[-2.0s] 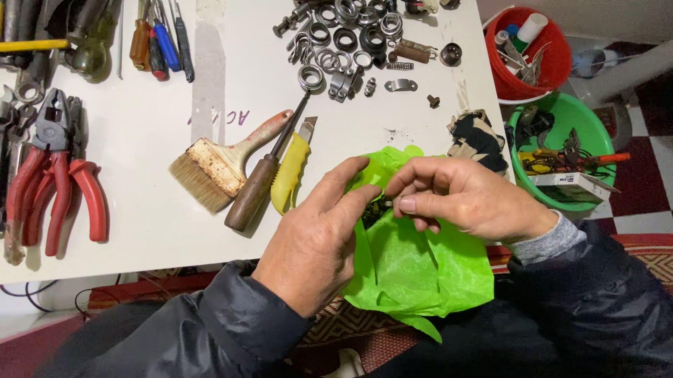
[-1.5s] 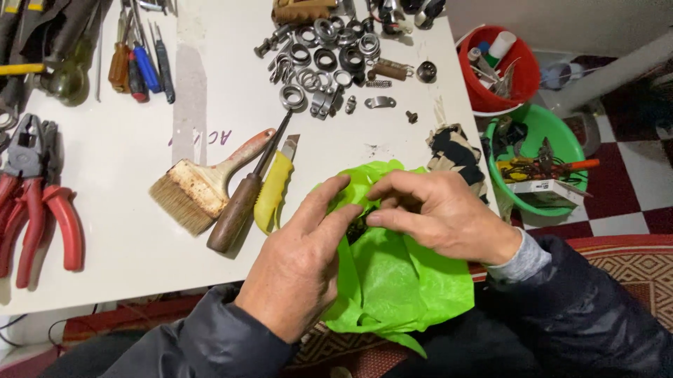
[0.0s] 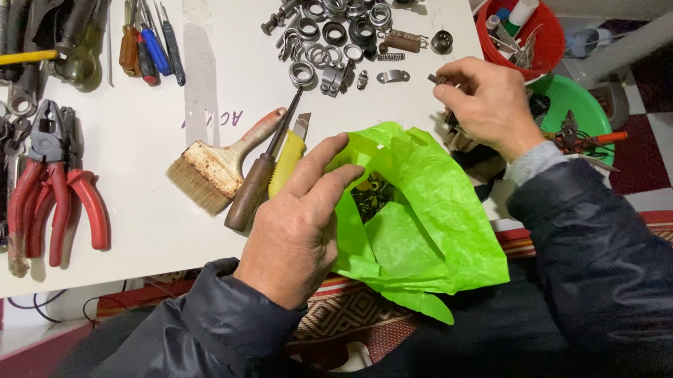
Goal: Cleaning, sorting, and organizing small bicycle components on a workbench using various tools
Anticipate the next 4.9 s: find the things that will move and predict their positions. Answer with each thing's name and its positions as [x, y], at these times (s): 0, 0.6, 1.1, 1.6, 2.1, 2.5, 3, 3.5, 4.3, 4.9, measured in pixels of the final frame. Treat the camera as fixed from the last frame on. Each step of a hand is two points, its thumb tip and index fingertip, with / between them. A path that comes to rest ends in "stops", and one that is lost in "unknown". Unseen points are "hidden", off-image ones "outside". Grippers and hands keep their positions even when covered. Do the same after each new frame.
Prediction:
green plastic bag: [415, 220] [411, 221] [390, 229] [381, 228] [385, 218] [385, 205] [382, 204] [389, 203] [401, 208] [397, 199]
small rusty fastener: [383, 48] [383, 48] [383, 48] [383, 48] [383, 48] [388, 57] [397, 70] [409, 90] hidden hidden
left hand: [311, 219]/[357, 169] [314, 204]/[356, 158] [333, 203]/[377, 163] [336, 219]/[361, 200] [346, 218]/[366, 196] [346, 217]/[364, 193] [354, 215]/[364, 194] [353, 207]/[358, 166] [363, 212]/[369, 163] [362, 203]/[362, 154]
right hand: [439, 88]/[437, 76] [407, 174]/[392, 146] [392, 214]/[381, 154] [400, 209]/[369, 168] [405, 50]/[401, 46] [378, 42]/[382, 37] [383, 46]/[376, 43] [418, 96]/[408, 83] [405, 60]/[404, 57] [403, 41]/[408, 35]

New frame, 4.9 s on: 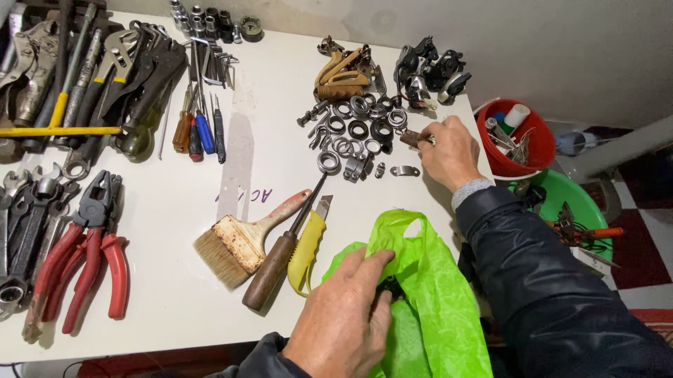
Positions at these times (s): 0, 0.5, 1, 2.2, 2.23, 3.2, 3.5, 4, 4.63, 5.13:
green plastic bag: [423, 299] [430, 302] [439, 313] [435, 298] [434, 298] [431, 313] [429, 313] [423, 317] [426, 324] [392, 316]
rusty brown springs: [414, 138] [412, 139] [416, 142] [456, 136] [463, 138] hidden hidden hidden hidden hidden
curved metal clamp strip: [405, 170] [405, 170] [405, 170] [405, 170] [405, 170] [405, 170] [406, 167] [444, 161] hidden hidden
left hand: [388, 299]/[389, 250] [356, 301]/[397, 239] [360, 315]/[418, 251] [366, 298]/[399, 236] [366, 297]/[397, 234] [366, 317]/[409, 255] [373, 323]/[415, 263] [352, 291]/[384, 232] [354, 291]/[386, 232] [425, 328]/[404, 238]
right hand: [420, 141]/[424, 136] [416, 146]/[423, 137] [418, 154]/[426, 139] [463, 139]/[475, 131] [471, 146]/[481, 135] [438, 184]/[426, 176] [406, 173]/[405, 154] [443, 172]/[433, 158] [480, 313]/[450, 247] [405, 289]/[400, 267]

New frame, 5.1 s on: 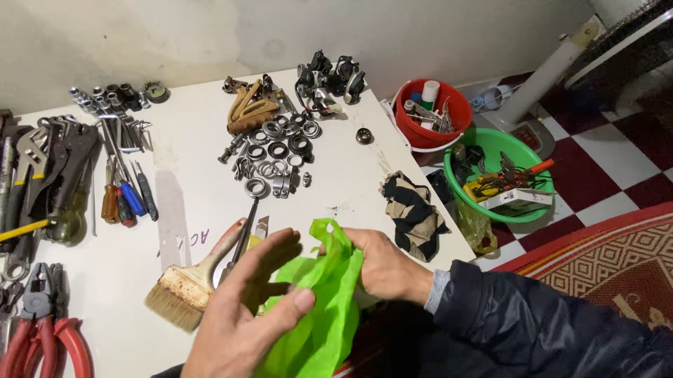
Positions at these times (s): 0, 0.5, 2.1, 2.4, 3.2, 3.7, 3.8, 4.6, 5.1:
green plastic bag: [319, 305] [325, 301] [338, 260] [388, 250] [527, 136] [481, 166] [485, 167] [468, 170] [468, 170]
black and beige rag: [412, 215] [412, 215] [412, 215] [412, 215] [412, 215] [412, 215] [412, 215] [391, 208] [434, 247]
left hand: [312, 303]/[296, 235] [279, 302]/[299, 256] unknown
right hand: [324, 277]/[317, 260] [325, 290]/[308, 255] [379, 291]/[364, 238] [420, 233]/[398, 213] [510, 150]/[529, 144] [494, 167]/[497, 165] [485, 185]/[494, 176] [389, 207]/[376, 185] [427, 249]/[414, 224]

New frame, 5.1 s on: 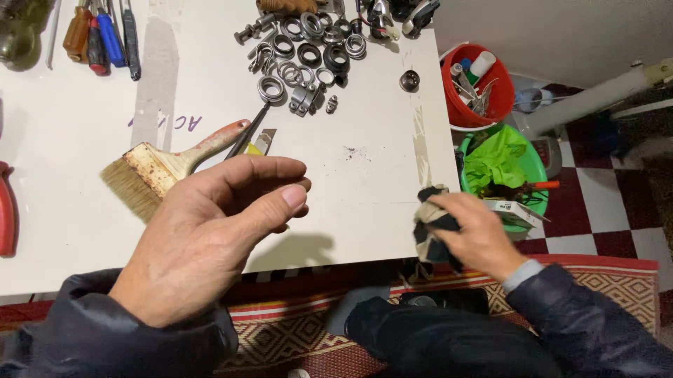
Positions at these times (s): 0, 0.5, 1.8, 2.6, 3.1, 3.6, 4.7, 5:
black and beige rag: [436, 226] [368, 210] [408, 179] [367, 168] [338, 175] [415, 203] [404, 217] [392, 199]
left hand: [300, 193]/[308, 173] [302, 196]/[312, 174] [297, 211]/[311, 184] [279, 201]/[295, 176] [284, 205]/[298, 179] [285, 207]/[300, 182] [278, 208]/[292, 182] [289, 207]/[301, 181]
right hand: [435, 226]/[433, 196] [381, 231]/[358, 191] [412, 177]/[410, 144] [381, 168]/[351, 143] [346, 167]/[314, 153] [418, 200]/[409, 169] [409, 216]/[391, 189] [404, 205]/[383, 174]

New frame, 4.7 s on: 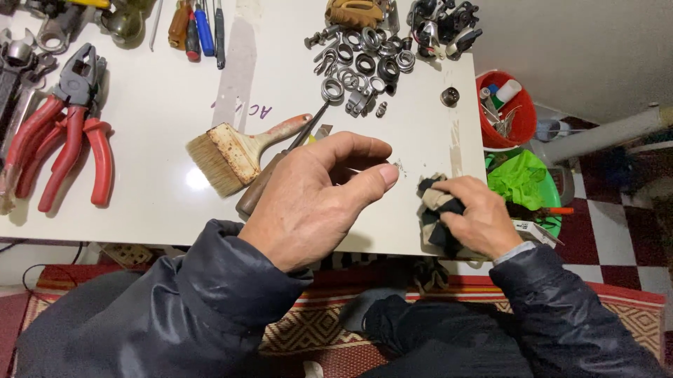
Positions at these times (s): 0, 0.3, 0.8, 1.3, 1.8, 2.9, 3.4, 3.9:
black and beige rag: [442, 215] [433, 197] [426, 178] [422, 178] [447, 173] [445, 186] stops
black square tray: hidden hidden hidden hidden hidden [528, 376] [448, 359] [433, 355]
left hand: [394, 169]/[391, 155] [398, 171]/[395, 156] [401, 173]/[397, 159] [403, 171]/[397, 156] [384, 156]/[384, 148] [256, 145]/[259, 154] [265, 126]/[269, 142] [308, 216]/[316, 202]
right hand: [449, 213]/[434, 188] [446, 202]/[430, 172] [439, 190]/[423, 165] [438, 189]/[423, 162] [443, 187]/[444, 157] [638, 360]/[627, 354] outside outside

